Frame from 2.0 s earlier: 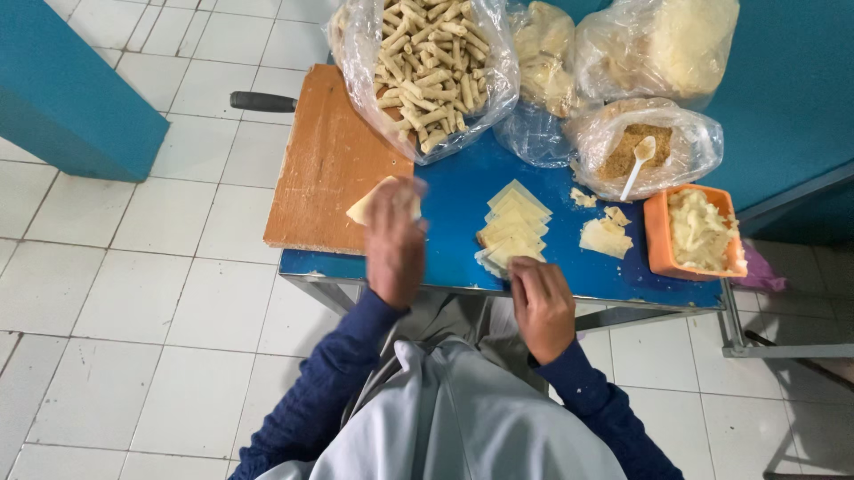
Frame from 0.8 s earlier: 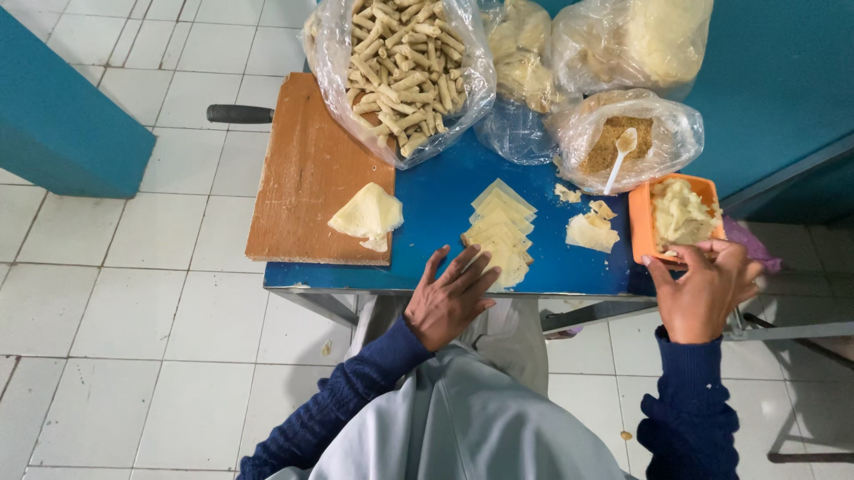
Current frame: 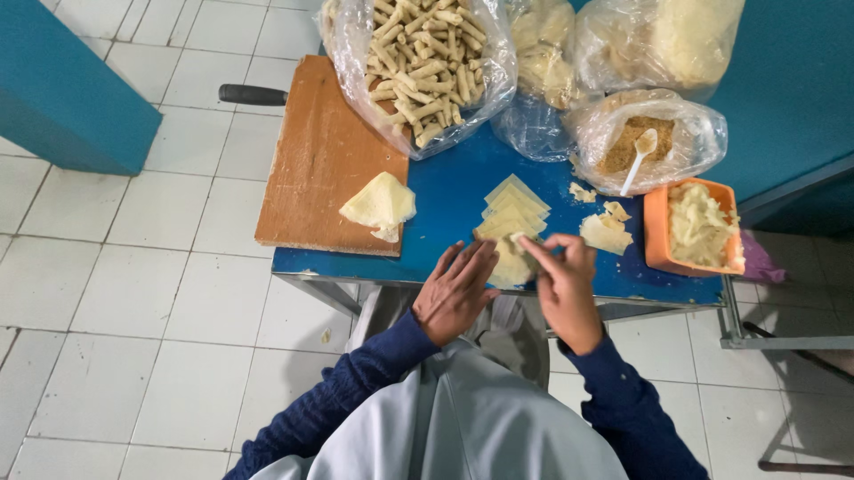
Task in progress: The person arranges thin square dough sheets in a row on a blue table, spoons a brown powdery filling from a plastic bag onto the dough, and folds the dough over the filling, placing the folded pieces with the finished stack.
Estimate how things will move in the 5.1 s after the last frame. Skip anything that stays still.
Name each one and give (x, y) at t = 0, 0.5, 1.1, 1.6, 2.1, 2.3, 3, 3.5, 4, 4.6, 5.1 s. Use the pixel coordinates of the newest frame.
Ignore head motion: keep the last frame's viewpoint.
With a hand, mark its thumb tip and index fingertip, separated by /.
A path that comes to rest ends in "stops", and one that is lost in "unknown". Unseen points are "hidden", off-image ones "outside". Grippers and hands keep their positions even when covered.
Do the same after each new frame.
left hand: (495, 296)/(494, 254) (497, 292)/(493, 251) (502, 290)/(490, 265) (503, 288)/(492, 258) (504, 280)/(494, 250) (502, 276)/(492, 249) (503, 257)/(497, 213) (503, 255)/(498, 215) (504, 253)/(497, 213) (502, 261)/(498, 221) (499, 248)/(497, 218)
right hand: (546, 274)/(522, 239) (551, 267)/(523, 236) (553, 257)/(510, 223) (556, 239)/(526, 203) (558, 225)/(523, 191) (565, 228)/(516, 207) (554, 204)/(510, 180) (549, 190)/(515, 158) (549, 198)/(508, 175) (559, 236)/(524, 203) (630, 192)/(630, 170)

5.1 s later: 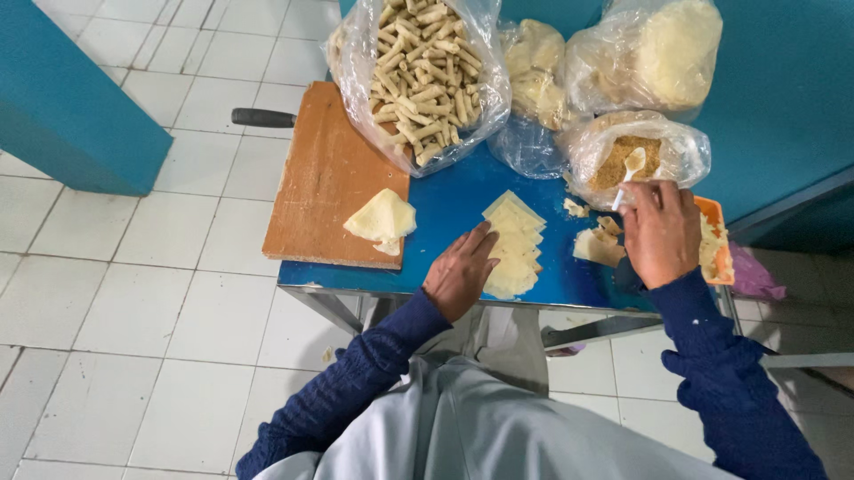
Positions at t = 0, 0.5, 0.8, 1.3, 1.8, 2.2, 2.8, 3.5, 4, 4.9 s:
white plastic spoon: (628, 176) (626, 182) (609, 193) (624, 205) (531, 284) (519, 279) (640, 171) (619, 180) stops
left hand: (498, 263)/(496, 234) (482, 282)/(469, 268) (481, 282)/(472, 272) (485, 282)/(477, 278) (485, 281)/(482, 271) (494, 280)/(493, 258) (500, 298)/(499, 278) (495, 289)/(497, 278) (498, 299)/(499, 282) (501, 281)/(498, 275)
right hand: (624, 208)/(623, 187) (636, 203)/(640, 184) (621, 206)/(619, 194) (644, 237)/(640, 224) (570, 310)/(558, 291) (583, 325)/(554, 297) (656, 202)/(657, 181) (519, 299)/(530, 273) (514, 295)/(521, 274) (510, 285)/(512, 276)

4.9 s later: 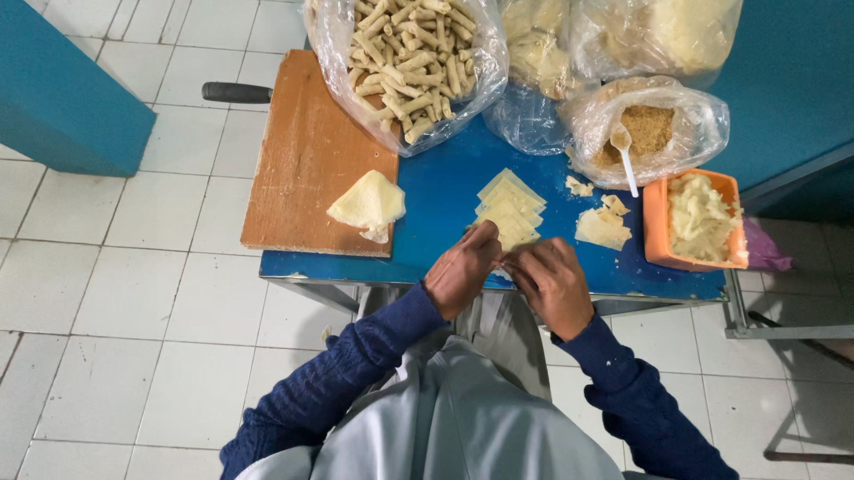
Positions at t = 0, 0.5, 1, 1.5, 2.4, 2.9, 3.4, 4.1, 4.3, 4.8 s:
white plastic spoon: (624, 153) (624, 153) (624, 153) (624, 153) (625, 156) (619, 173) (640, 164) (629, 166) (631, 178) (523, 262)
thin square dough sheet: (504, 259) (506, 252) (506, 257) (508, 226) hidden hidden hidden hidden hidden hidden
left hand: (499, 263)/(495, 256) (495, 250)/(493, 247) (499, 272)/(496, 247) (501, 289)/(504, 256) (506, 297)/(521, 264) (500, 288)/(509, 265) (490, 276)/(500, 262) (494, 268)/(483, 246) (492, 268)/(484, 248) (484, 258)/(476, 237)
right hand: (508, 268)/(510, 259) (511, 255)/(515, 246) (524, 274)/(517, 247) (533, 230)/(511, 194) (622, 185)/(638, 164) (631, 187)/(628, 173) (657, 187)/(658, 176) (651, 183)/(649, 172) (661, 209)/(659, 192) (555, 283)/(547, 266)

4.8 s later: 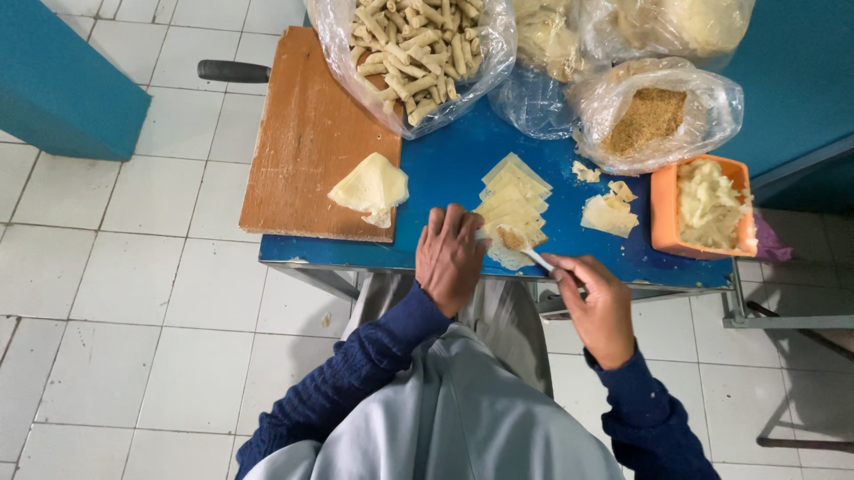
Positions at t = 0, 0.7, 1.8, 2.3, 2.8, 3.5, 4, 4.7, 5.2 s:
white plastic spoon: (526, 249) (514, 248) (626, 164) stops
thin square dough sheet: (510, 251) (510, 251) (513, 252) (508, 251) (510, 242) (505, 243) (507, 236) (510, 214) (508, 181)
left hand: (486, 245)/(479, 224) (483, 238)/(478, 231) (499, 269)/(503, 233) (503, 273)/(503, 235) (498, 245)/(498, 243) (505, 245)/(501, 238) (510, 230)/(505, 226) (493, 260)/(507, 234) (495, 264)/(514, 237)
right hand: (558, 271)/(551, 253) (559, 284)/(542, 264) (539, 270)/(544, 251) (520, 271)/(525, 243) (523, 240)/(521, 234) (513, 250)/(517, 243) (516, 240)/(520, 233) (539, 229)/(523, 192) (519, 180)/(519, 138)

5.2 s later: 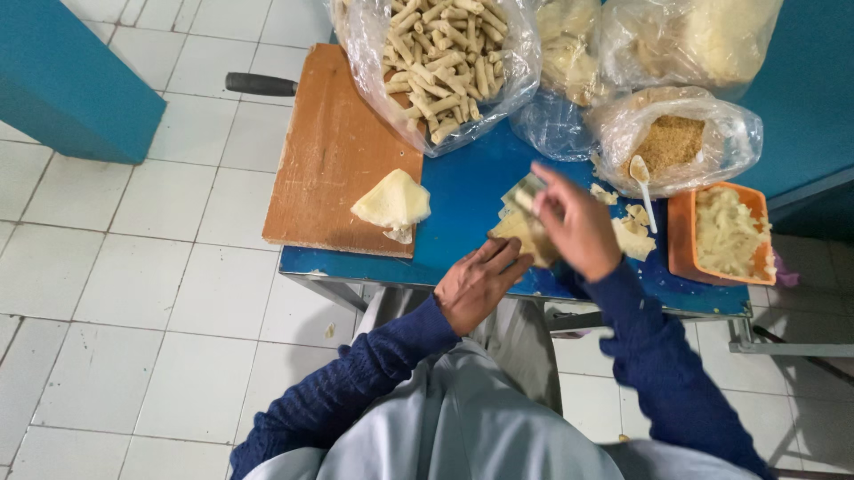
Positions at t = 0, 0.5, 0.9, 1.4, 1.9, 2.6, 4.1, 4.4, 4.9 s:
white plastic spoon: (643, 187) (641, 183) (661, 161) (650, 156) (583, 239) (547, 248) (657, 166) stops
left hand: (507, 281)/(528, 255) (511, 281)/(531, 256) (513, 283)/(529, 258) (511, 283)/(527, 259) (503, 256)/(493, 233) (504, 238)/(502, 236) (513, 254)/(518, 238) (515, 263)/(520, 241) (516, 238)/(519, 236)
right hand: (534, 199)/(534, 158) (641, 209)/(657, 184) (676, 175)/(677, 173) (660, 170)/(656, 161) (603, 261)/(596, 247) (577, 282)/(564, 259) (541, 265)/(551, 236) (542, 251)/(542, 238) (538, 243)/(536, 236)

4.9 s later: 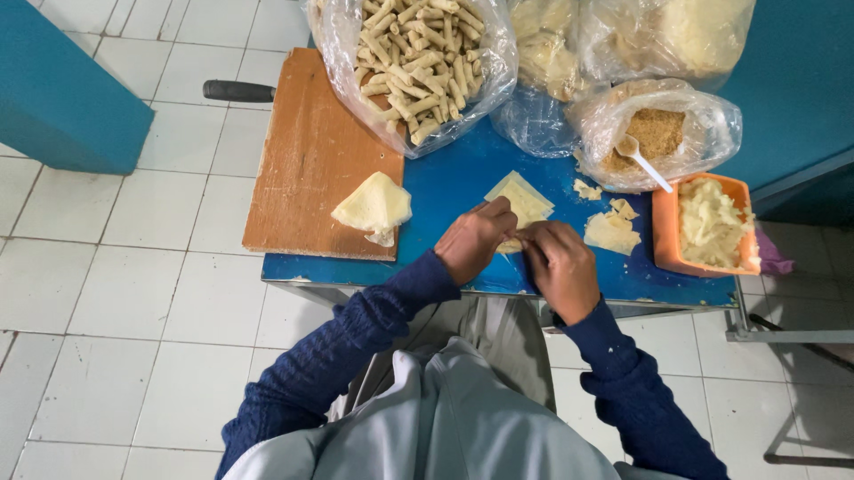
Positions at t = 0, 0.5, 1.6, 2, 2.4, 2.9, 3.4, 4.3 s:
thin square dough sheet: (514, 241) (513, 241) (512, 208) (513, 206) (547, 182) hidden hidden hidden
left hand: (505, 236)/(507, 234) (508, 243)/(507, 232) (497, 261)/(506, 243) (501, 260)/(508, 244) (503, 260)/(508, 243) (501, 259)/(508, 241) (497, 258)/(505, 242) (487, 237)/(477, 224)
right hand: (525, 241)/(524, 234) (521, 238)/(523, 231) (529, 217)/(513, 176) (519, 209)/(513, 165) (553, 177)/(541, 163) (601, 101)/(600, 67) (646, 176)/(653, 166) (650, 182)/(653, 176)

